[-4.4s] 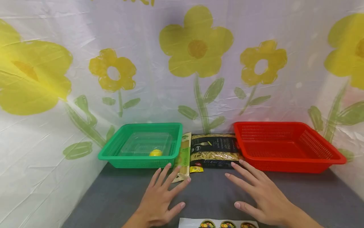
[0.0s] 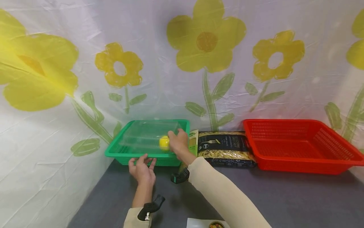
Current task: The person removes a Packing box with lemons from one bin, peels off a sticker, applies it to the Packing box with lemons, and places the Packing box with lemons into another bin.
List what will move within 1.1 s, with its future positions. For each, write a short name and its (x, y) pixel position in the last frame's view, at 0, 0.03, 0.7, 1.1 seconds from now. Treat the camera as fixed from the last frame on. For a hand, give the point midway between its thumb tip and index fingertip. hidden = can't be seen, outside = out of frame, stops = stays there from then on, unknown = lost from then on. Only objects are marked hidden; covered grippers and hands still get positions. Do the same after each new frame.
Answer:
clear plastic box with a lemon: (150, 136) (150, 135) (155, 130) (170, 133)
right hand: (171, 130) (171, 129) (180, 124) (197, 130)

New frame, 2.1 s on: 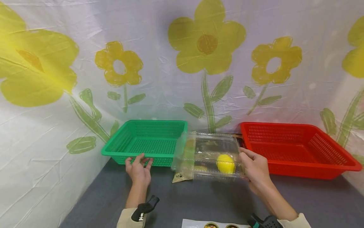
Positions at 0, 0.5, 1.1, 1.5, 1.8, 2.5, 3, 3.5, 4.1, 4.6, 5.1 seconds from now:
clear plastic box with a lemon: (208, 155) (217, 165) (223, 176) (221, 182) stops
left hand: (135, 154) (135, 154) (135, 153) (135, 153) (135, 153) (137, 154) (149, 162) (172, 178) (187, 216) (194, 227) (195, 227)
right hand: (234, 150) (244, 162) (249, 173) (246, 177) (246, 178) (248, 176) (246, 174) (241, 182) (218, 218) (209, 226) (203, 227)

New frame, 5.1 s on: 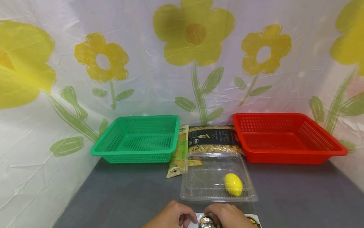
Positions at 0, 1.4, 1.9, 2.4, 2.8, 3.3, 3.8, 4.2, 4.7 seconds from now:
round black and yellow sticker: (207, 222) (208, 222) (209, 220) (211, 204) (210, 191) (213, 180) (216, 172) (215, 169) (214, 168)
left hand: (192, 222) (189, 219) (189, 220) (190, 219) (194, 211) (197, 180) (202, 173) (203, 170) (202, 168)
right hand: (200, 221) (200, 220) (202, 217) (206, 198) (204, 186) (206, 175) (211, 168) stops

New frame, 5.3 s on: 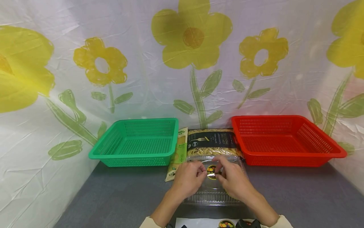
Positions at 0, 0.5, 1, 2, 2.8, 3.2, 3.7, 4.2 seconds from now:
clear plastic box with a lemon: (216, 180) (216, 180) (216, 180) (216, 180) (216, 180) (217, 181) (216, 182) (212, 168)
round black and yellow sticker: (213, 172) (213, 172) (213, 172) (213, 171) (213, 171) (213, 172) (213, 173) (208, 160)
left hand: (201, 172) (200, 171) (201, 175) (183, 169) (182, 171) (183, 171) (182, 171) (176, 160)
right hand: (209, 168) (208, 165) (210, 163) (269, 137) (313, 158) (311, 155) stops

